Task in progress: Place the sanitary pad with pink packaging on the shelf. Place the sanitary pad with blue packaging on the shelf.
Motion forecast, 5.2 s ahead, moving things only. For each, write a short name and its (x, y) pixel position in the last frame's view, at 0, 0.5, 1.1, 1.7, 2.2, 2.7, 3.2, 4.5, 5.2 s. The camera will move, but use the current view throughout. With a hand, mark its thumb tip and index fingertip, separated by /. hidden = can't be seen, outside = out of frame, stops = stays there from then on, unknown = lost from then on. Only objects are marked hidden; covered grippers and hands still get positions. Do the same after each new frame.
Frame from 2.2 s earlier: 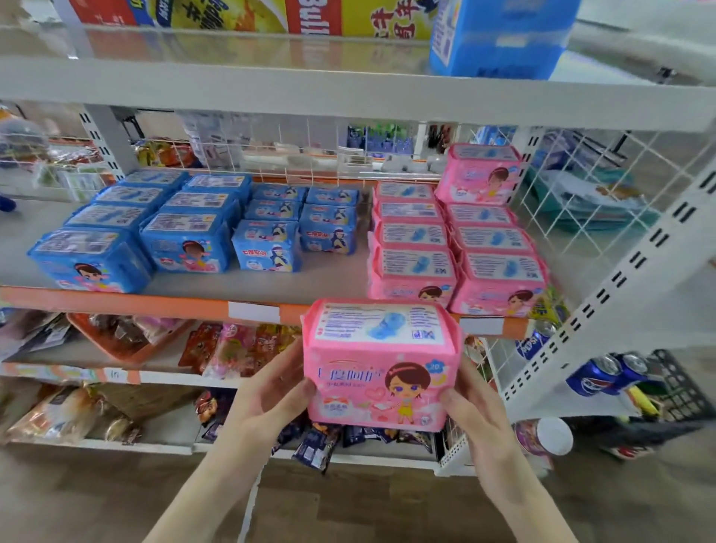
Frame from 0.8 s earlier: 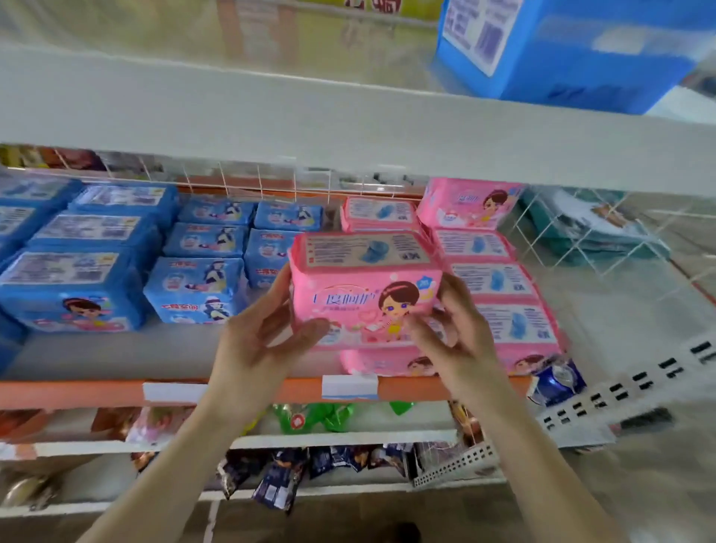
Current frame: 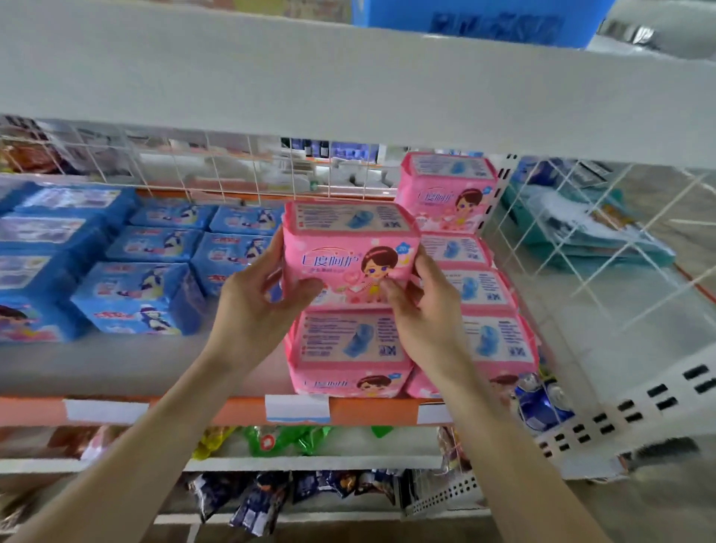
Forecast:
pink sanitary pad pack: (350, 253) (351, 213) (353, 195) (353, 191) (356, 188) (351, 187) (347, 209) stops
left hand: (317, 284)/(305, 234) (317, 240)/(310, 207) (327, 216)/(318, 184) (336, 209)/(304, 160) (356, 200)/(330, 158) (353, 217)/(302, 156) (326, 277)/(329, 246) (386, 379)/(375, 320) (109, 388)/(109, 294)
right hand: (383, 280)/(394, 246) (378, 238)/(385, 214) (374, 216)/(389, 212) (424, 198)/(460, 172) (418, 212)/(463, 164) (437, 210)/(490, 172) (434, 239)/(451, 239) (413, 393)/(424, 307) (153, 378)/(210, 294)

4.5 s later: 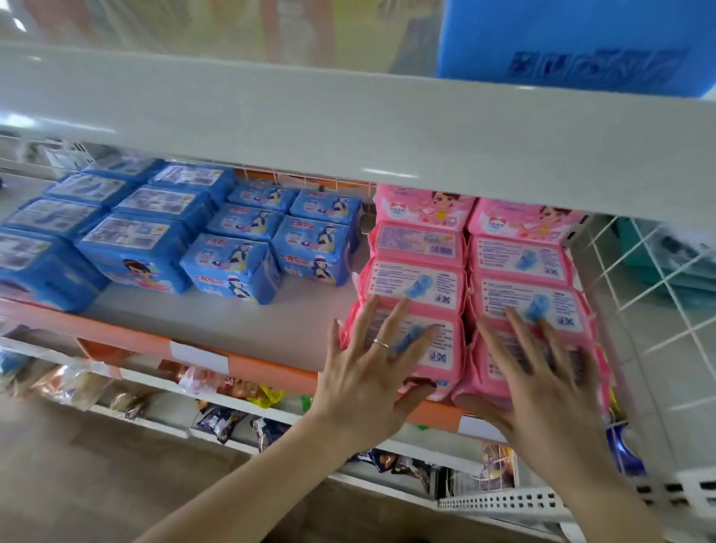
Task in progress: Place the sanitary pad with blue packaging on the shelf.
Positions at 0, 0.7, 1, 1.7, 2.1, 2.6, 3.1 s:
blue sanitary pad pack: (576, 43) (576, 43) (576, 43) (576, 43) (576, 43) outside outside
left hand: (432, 385)/(430, 326) (201, 348)/(208, 271) (105, 345)/(134, 250) outside outside outside outside
right hand: (458, 403)/(484, 321) (232, 351)/(281, 287) (84, 323)/(160, 210) unknown

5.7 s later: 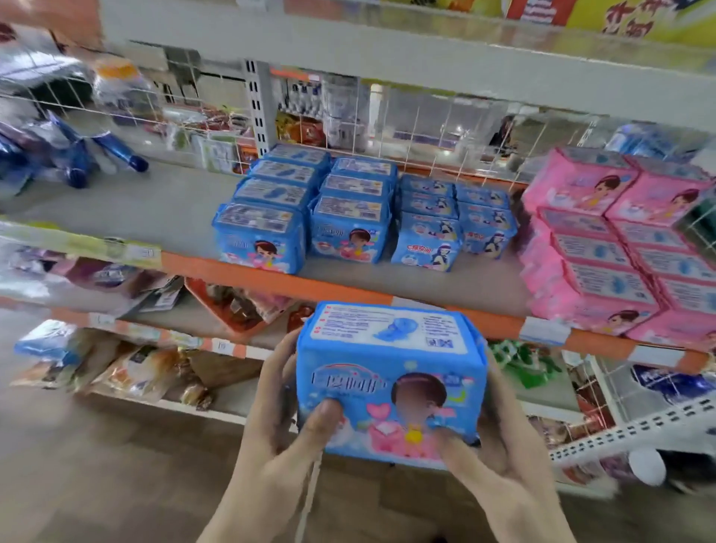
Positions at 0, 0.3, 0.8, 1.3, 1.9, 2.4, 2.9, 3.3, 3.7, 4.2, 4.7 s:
blue sanitary pad pack: hidden (335, 394) (356, 343) (369, 290) (326, 271) (339, 248) (343, 245) (343, 241) (343, 237) (340, 250) (341, 249)

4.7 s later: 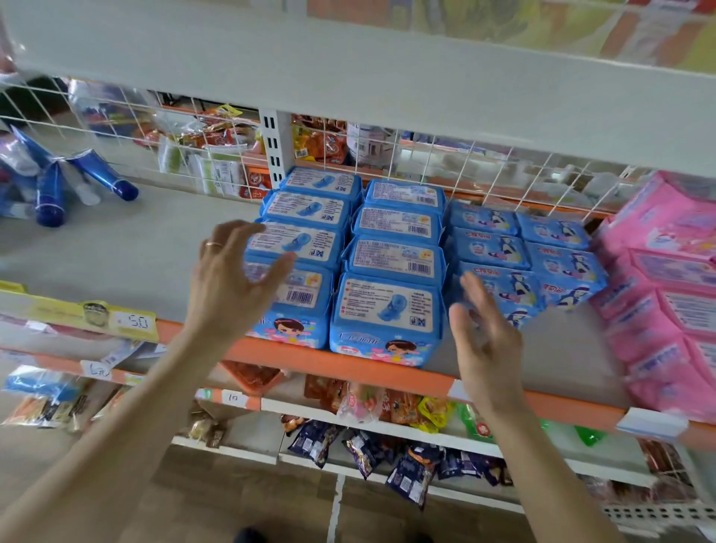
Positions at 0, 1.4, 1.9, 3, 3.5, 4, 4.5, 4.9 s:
left hand: (294, 257)/(266, 230) (281, 236)/(260, 214) (303, 215)/(280, 194) (307, 293)/(289, 261) (320, 324)/(302, 276) (524, 402)/(491, 334) (508, 349)/(514, 282) (492, 318)/(516, 249)
right hand: (457, 305)/(468, 271) (417, 255)/(430, 225) (401, 216)/(425, 196) (377, 287)/(396, 257) (404, 337)/(431, 301) (577, 384)/(599, 333) (578, 333)/(610, 275) (563, 268)/(587, 234)

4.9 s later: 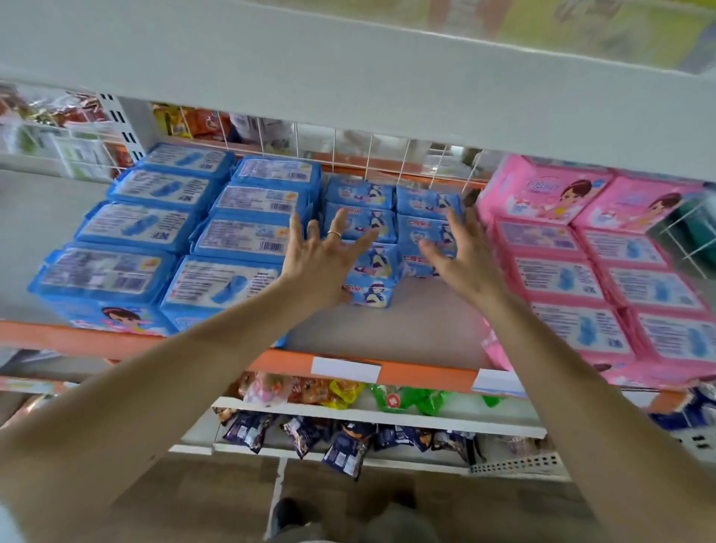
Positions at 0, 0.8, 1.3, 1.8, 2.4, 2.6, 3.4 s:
left hand: (358, 293)/(376, 222) (370, 294)/(368, 214) (374, 280)/(378, 204) (353, 295)/(351, 217) (366, 292)/(355, 232) (409, 303)/(389, 247) (568, 376)/(557, 292)
right hand: (420, 239)/(448, 204) (433, 215)/(451, 194) (438, 218)/(448, 197) (382, 282)/(393, 263) (387, 281)/(405, 261) (430, 295)/(445, 264) (674, 329)/(671, 298)

